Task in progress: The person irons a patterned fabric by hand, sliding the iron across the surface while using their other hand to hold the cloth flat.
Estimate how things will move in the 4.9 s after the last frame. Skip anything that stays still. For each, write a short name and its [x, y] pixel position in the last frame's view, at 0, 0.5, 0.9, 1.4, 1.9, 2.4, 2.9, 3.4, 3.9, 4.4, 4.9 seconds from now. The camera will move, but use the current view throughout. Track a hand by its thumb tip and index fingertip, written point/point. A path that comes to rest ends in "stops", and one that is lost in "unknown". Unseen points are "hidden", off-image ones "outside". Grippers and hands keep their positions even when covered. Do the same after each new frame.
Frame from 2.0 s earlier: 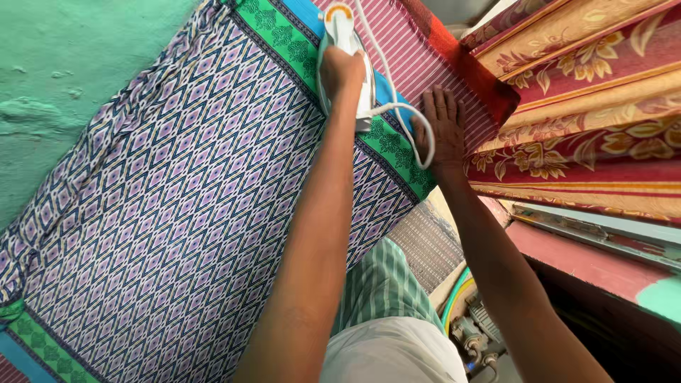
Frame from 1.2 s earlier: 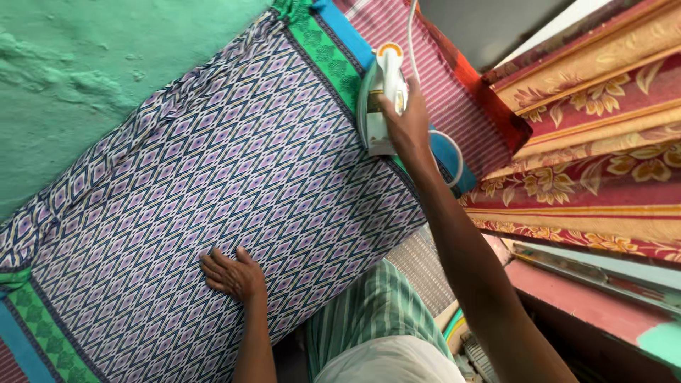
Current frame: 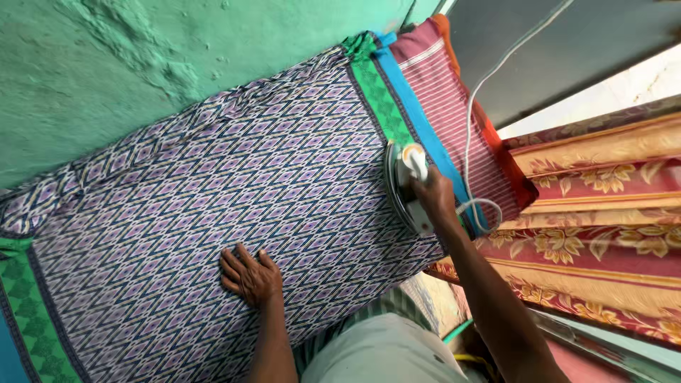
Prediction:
white electric iron: [412, 187] [406, 96] [396, 132] [393, 112] [386, 107] [372, 112] [366, 135] [354, 107] [370, 199] [344, 124] [359, 198]
right hand: [411, 178]/[424, 177] [406, 75]/[419, 76] [395, 113]/[404, 117] [391, 94]/[406, 94] [382, 85]/[396, 90] [370, 92]/[382, 94] [365, 118]/[376, 117] [352, 92]/[364, 90] [370, 190]/[382, 191] [342, 106]/[353, 105] [355, 184]/[367, 179]

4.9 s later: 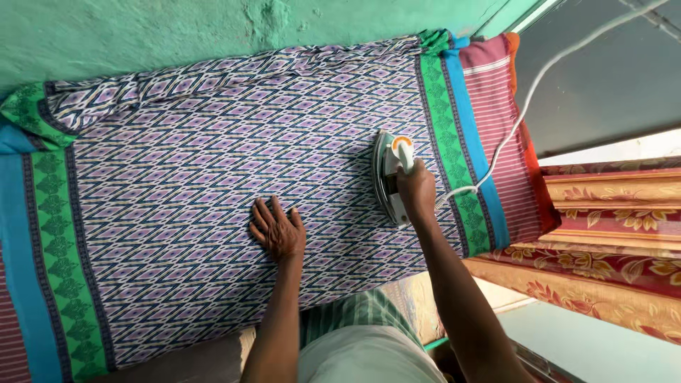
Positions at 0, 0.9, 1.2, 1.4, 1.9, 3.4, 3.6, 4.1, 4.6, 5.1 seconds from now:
white electric iron: [396, 179] [387, 147] [378, 196] [375, 180] [364, 118] [327, 120] [293, 110] [342, 193] [340, 256] [450, 259]
left hand: [290, 207]/[269, 196] [232, 257]/[211, 246] [226, 254]/[208, 243] [225, 253]/[207, 240] [227, 256]/[208, 245] [220, 247]/[197, 246] [217, 250]/[195, 250] [232, 269]/[209, 270] [278, 264]/[260, 250] [279, 270]/[258, 257]
right hand: [397, 164]/[408, 163] [388, 138]/[399, 134] [380, 184]/[391, 179] [378, 167]/[390, 168] [362, 100]/[374, 95] [326, 115]/[328, 103] [294, 104]/[297, 85] [341, 192]/[343, 173] [350, 266]/[342, 248] [464, 268]/[448, 252]

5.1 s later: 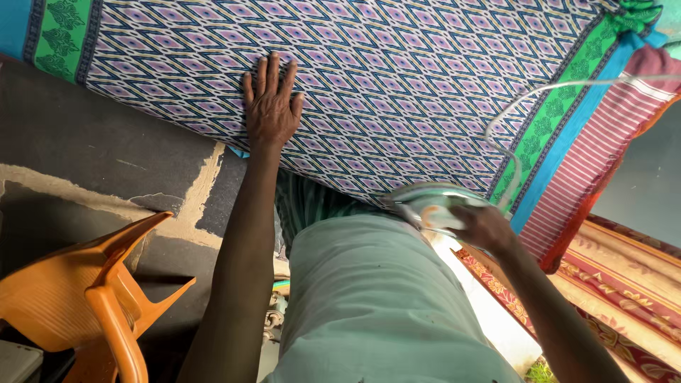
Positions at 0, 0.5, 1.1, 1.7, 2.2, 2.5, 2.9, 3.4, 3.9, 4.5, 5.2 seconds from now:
white electric iron: [442, 214] [401, 187] [462, 206] [450, 195] [299, 106] [232, 74] [185, 48] [129, 19] [245, 95] [229, 28] outside
left hand: [301, 93]/[291, 61] [299, 96]/[289, 63] [290, 85]/[280, 56] [270, 97]/[258, 68] [175, 52]/[150, 26] [151, 39]/[126, 15] [113, 45]/[75, 23] [116, 79]/[85, 64] [142, 57]/[120, 34] [136, 28]/[106, 15] [113, 10]/[90, 1]
right hand: [445, 229]/[446, 208] [404, 209]/[415, 186] [467, 222]/[478, 201] [454, 209]/[462, 188] [300, 111]/[308, 89] [233, 77]/[238, 54] [182, 50]/[189, 29] [118, 16]/outside [247, 98]/[255, 78] [228, 27]/[242, 14] outside

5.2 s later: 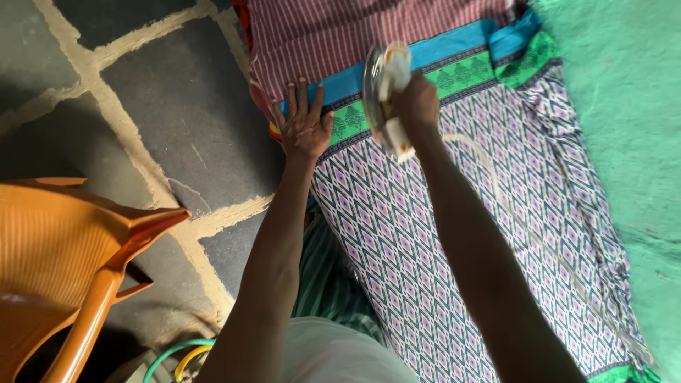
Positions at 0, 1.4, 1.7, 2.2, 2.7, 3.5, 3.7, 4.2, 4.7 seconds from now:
white electric iron: [389, 101] [412, 153] [436, 139] [469, 57] [428, 191] [432, 85] [418, 147] [423, 95] [414, 150]
left hand: [332, 109]/[319, 85] [363, 116]/[358, 91] [363, 114]/[357, 90] [367, 112]/[362, 85] [362, 113]/[358, 88] [363, 113]/[360, 87] [363, 114]/[360, 87] [365, 114]/[361, 88] [369, 115]/[366, 89]
right hand: [394, 91]/[408, 84] [417, 146]/[432, 147] [440, 125]/[456, 130] [472, 43]/[493, 47] [434, 179]/[448, 178] [437, 72]/[457, 67] [424, 139]/[439, 136] [429, 81]/[446, 81] [418, 142]/[433, 138]

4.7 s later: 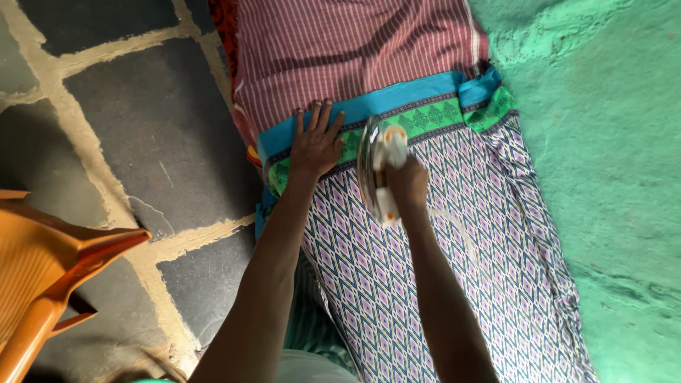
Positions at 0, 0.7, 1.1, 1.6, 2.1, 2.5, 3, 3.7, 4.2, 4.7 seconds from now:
white electric iron: [383, 170] [350, 121] [349, 174] [330, 140] [335, 179] [309, 138] [351, 254] [369, 170] [379, 259] [392, 259]
left hand: [343, 136]/[341, 112] [314, 155]/[308, 134] [304, 136]/[295, 115] [300, 139]/[293, 115] [250, 118]/[262, 98] [220, 104]/[227, 83] [276, 93]/[265, 74] [343, 138]/[349, 118] [345, 118]/[353, 99] [376, 197]/[385, 177]
right hand: [387, 163]/[400, 160] [354, 110]/[367, 103] [356, 165]/[364, 165] [335, 126]/[344, 126] [337, 173]/[347, 168] [311, 129]/[321, 121] [354, 262]/[367, 258] [374, 168]/[384, 165] [380, 271]/[393, 266] [395, 264]/[405, 266]

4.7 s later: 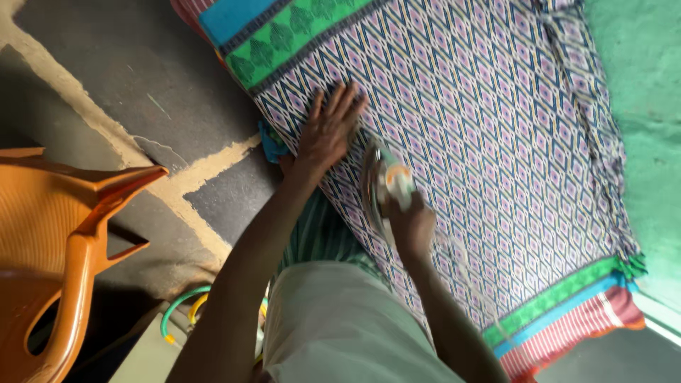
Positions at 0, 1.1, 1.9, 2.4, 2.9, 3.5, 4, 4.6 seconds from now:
white electric iron: [388, 191] [393, 206] [409, 248] [425, 184] [463, 300] [529, 262] [507, 283] [546, 262]
left hand: [359, 123]/[364, 95] [359, 112]/[356, 81] [357, 125]/[357, 93] [374, 136]/[372, 107] [374, 134]/[376, 105] [377, 134]/[378, 106] [378, 136]/[382, 107] [385, 137]/[386, 109]
right hand: [392, 197]/[405, 196] [392, 213]/[410, 207] [408, 252]/[421, 253] [422, 190]/[438, 181] [470, 300]/[472, 299] [543, 260]/[542, 270] [512, 283]/[513, 286] [569, 260]/[563, 270]

